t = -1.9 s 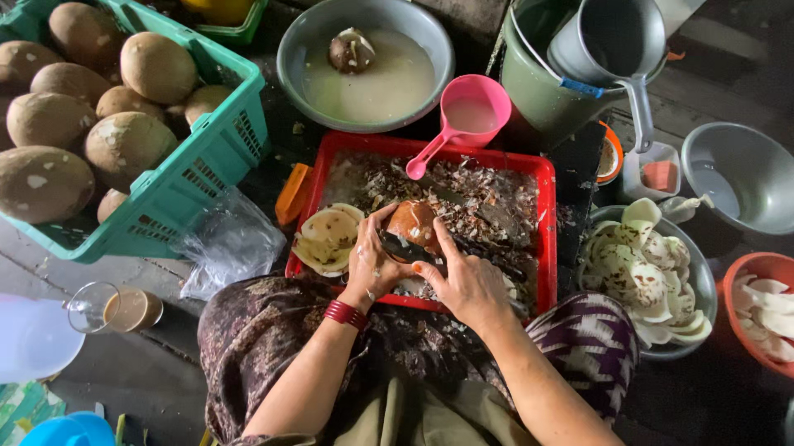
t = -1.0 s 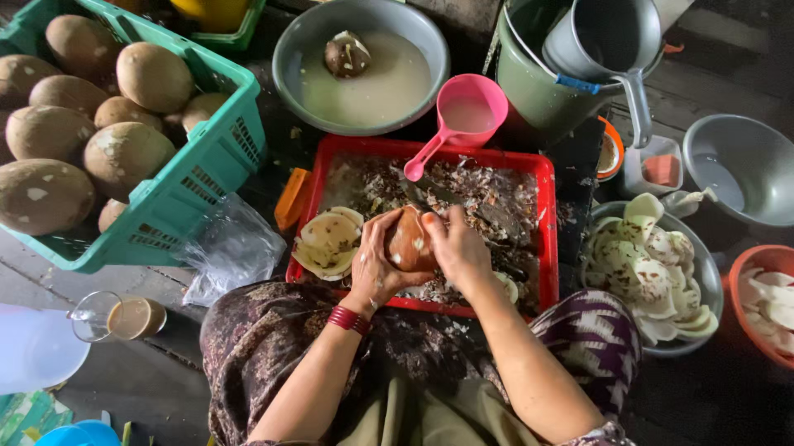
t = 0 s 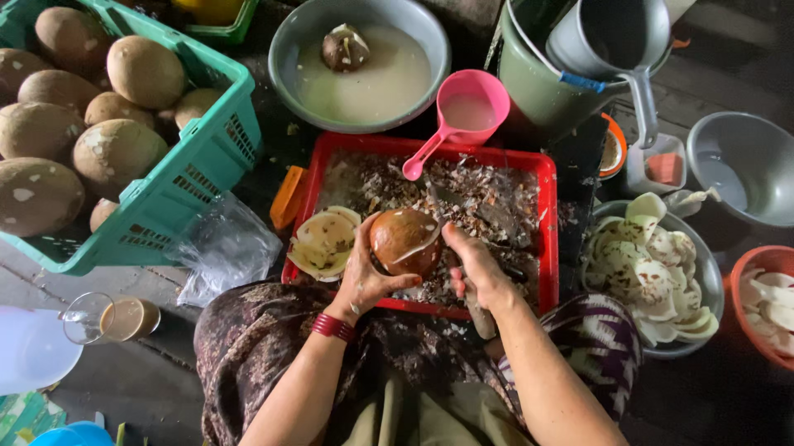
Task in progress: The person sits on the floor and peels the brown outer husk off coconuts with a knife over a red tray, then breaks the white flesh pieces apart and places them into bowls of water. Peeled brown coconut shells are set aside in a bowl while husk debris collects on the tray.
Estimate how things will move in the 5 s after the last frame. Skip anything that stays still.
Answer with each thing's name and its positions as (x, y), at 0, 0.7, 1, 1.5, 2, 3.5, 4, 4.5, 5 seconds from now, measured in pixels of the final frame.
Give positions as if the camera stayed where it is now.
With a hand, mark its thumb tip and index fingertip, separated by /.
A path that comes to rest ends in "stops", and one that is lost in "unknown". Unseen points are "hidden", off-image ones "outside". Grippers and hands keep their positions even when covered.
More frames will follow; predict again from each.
brown coconut with white flesh: (406, 243) (405, 240) (406, 239) (411, 240) (410, 241) (410, 240) (417, 247) (422, 250) (414, 243)
knife with wooden handle: (457, 254) (490, 217) stops
small black peeler: hidden (465, 245) (476, 234) (413, 228) hidden (391, 239) (426, 201) (433, 208) (415, 221)
left hand: (419, 282)/(376, 212) (424, 274)/(375, 215) (428, 269)/(382, 213) (438, 269)/(405, 211) (430, 258)/(407, 212) (427, 248)/(410, 205) (427, 284)/(415, 220) (422, 290)/(428, 214) (427, 271)/(417, 214)
right hand: (456, 227)/(451, 228) (478, 272)/(484, 248) (472, 245)/(474, 237) (418, 244)/(422, 226) (423, 237)/(426, 231) (410, 251)/(413, 231) (425, 221)/(414, 218) (444, 215)/(430, 223) (429, 231)/(439, 214)

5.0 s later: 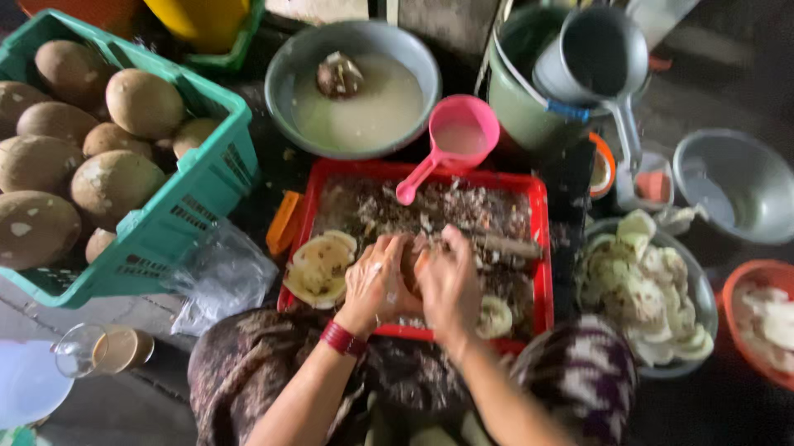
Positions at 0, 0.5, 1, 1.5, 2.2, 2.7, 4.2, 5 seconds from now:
small black peeler: (410, 242) (388, 259) (399, 252) (393, 254) (428, 231) (390, 258) (422, 231) (410, 240)
left hand: (423, 291)/(412, 235) (426, 288)/(416, 233) (429, 289)/(396, 230) (428, 291)/(409, 235) (430, 310)/(409, 247) (425, 280)/(412, 236) (423, 309)/(409, 234) (421, 289)/(414, 237)
right hand: (424, 252)/(433, 235) (410, 271)/(412, 252) (418, 272)/(421, 259) (411, 276)/(415, 262) (433, 248)/(419, 251) (412, 271)/(416, 251) (434, 240)/(421, 241) (420, 255)/(421, 256)

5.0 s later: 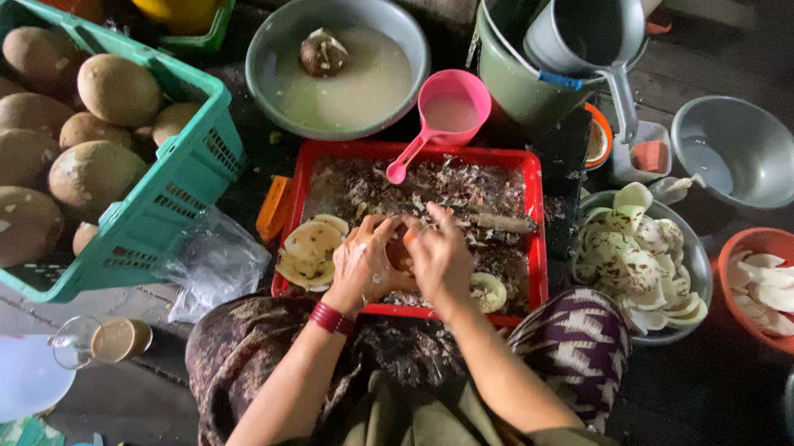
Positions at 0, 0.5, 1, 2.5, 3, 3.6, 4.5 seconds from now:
small black peeler: (400, 222) (383, 232) (416, 208) (381, 232) (430, 229) (444, 240) hidden
left hand: (417, 272)/(408, 220) (421, 265)/(406, 212) (419, 289)/(406, 223) (427, 282)/(398, 231) (425, 283)/(395, 215) (410, 266)/(384, 221) (420, 296)/(394, 222)
right hand: (414, 238)/(416, 238) (412, 237)/(415, 232) (423, 223)/(414, 225) (414, 239)/(413, 227) (429, 223)/(421, 231) (458, 243)/(454, 242) (467, 238)/(468, 205)

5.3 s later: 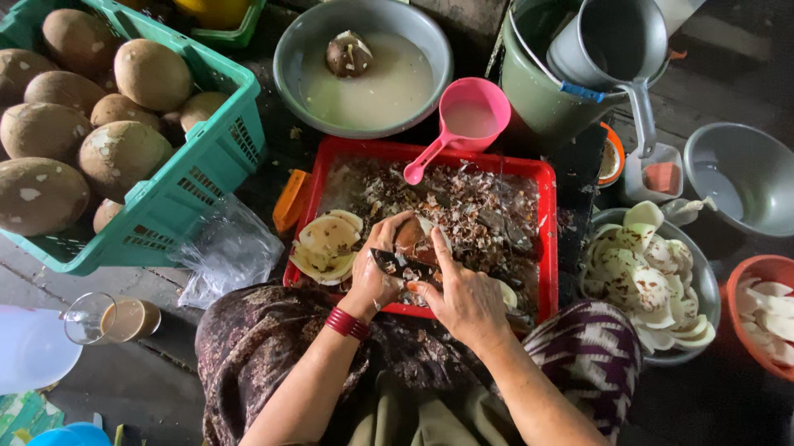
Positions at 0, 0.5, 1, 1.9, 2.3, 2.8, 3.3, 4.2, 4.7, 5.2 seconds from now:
brown coconut with white flesh: (412, 243) (412, 245) (414, 259) (412, 255) (413, 253) (412, 253) (412, 252) (419, 252) (416, 252) (412, 243)
knife with wooden handle: (428, 275) (429, 258) (438, 252) (509, 208) (509, 200) stops
small black peeler: (506, 280) (506, 280) (506, 280) (506, 280) (476, 258) (495, 222) (445, 201) (438, 184) (449, 192) (448, 207)
left hand: (420, 258)/(407, 209) (429, 277)/(407, 218) (428, 284)/(397, 223) (427, 304)/(390, 217) (426, 291)/(392, 223) (428, 293)/(384, 221) (432, 287)/(404, 213) (428, 280)/(414, 225) (424, 275)/(419, 224) (424, 272)/(398, 211)
right hand: (412, 283)/(440, 224) (415, 264)/(442, 230) (422, 254)/(442, 232) (482, 224)/(484, 210) (478, 274)/(478, 253) (477, 247)/(480, 240) (439, 238)/(427, 231) (435, 229)/(428, 228) (433, 231)/(434, 222) (442, 243)/(435, 243)

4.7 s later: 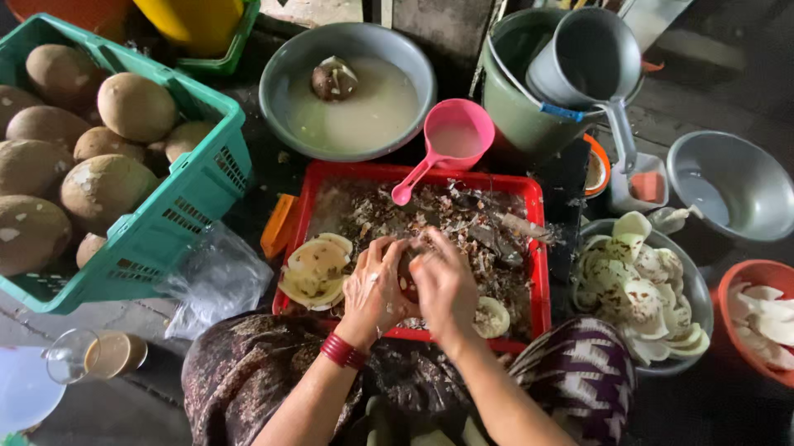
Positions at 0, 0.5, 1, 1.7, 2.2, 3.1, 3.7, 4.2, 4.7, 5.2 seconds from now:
small black peeler: (416, 243) (424, 245) (381, 243) (419, 240) (418, 241) (402, 234) (384, 264) (418, 226) (428, 220) (421, 244)
left hand: (416, 295)/(409, 244) (417, 292)/(388, 232) (419, 284)/(404, 230) (413, 303)/(410, 240) (419, 298)/(401, 225) (413, 302)/(402, 240) (413, 282)/(402, 229) (414, 288)/(402, 240) stops
right hand: (423, 251)/(425, 242) (434, 262)/(427, 261) (412, 272)/(411, 256) (421, 264)/(420, 255) (422, 270)/(420, 268) (419, 263)/(423, 246) (404, 276)/(409, 260) (421, 261)/(421, 246) (422, 242)/(406, 240) (418, 249)/(416, 243)

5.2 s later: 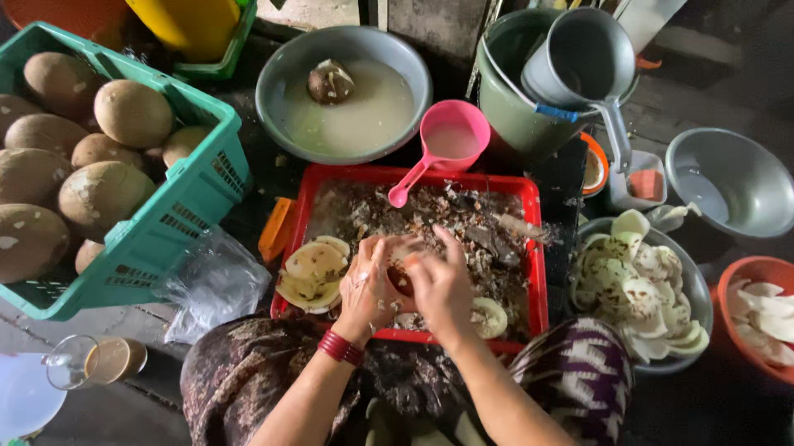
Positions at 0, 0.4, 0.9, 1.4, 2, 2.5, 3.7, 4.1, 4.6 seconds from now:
small black peeler: (408, 250) (428, 229) (422, 228) (421, 234) (419, 221) (389, 258) (427, 238) (433, 240) (428, 231)
left hand: (419, 297)/(403, 239) (415, 308)/(399, 244) (411, 306)/(401, 242) (397, 274)/(397, 234) (407, 298)/(401, 235) (408, 280)/(404, 227) (394, 284)/(389, 233) (409, 291)/(396, 242) (425, 295)/(393, 241)
right hand: (416, 251)/(414, 244) (432, 239)/(427, 247) (436, 247)/(432, 240) (423, 246)/(419, 242) (427, 246)/(415, 244) (414, 262)/(416, 253) (432, 240)/(420, 241) (434, 244)/(423, 240) (438, 246)/(428, 249)

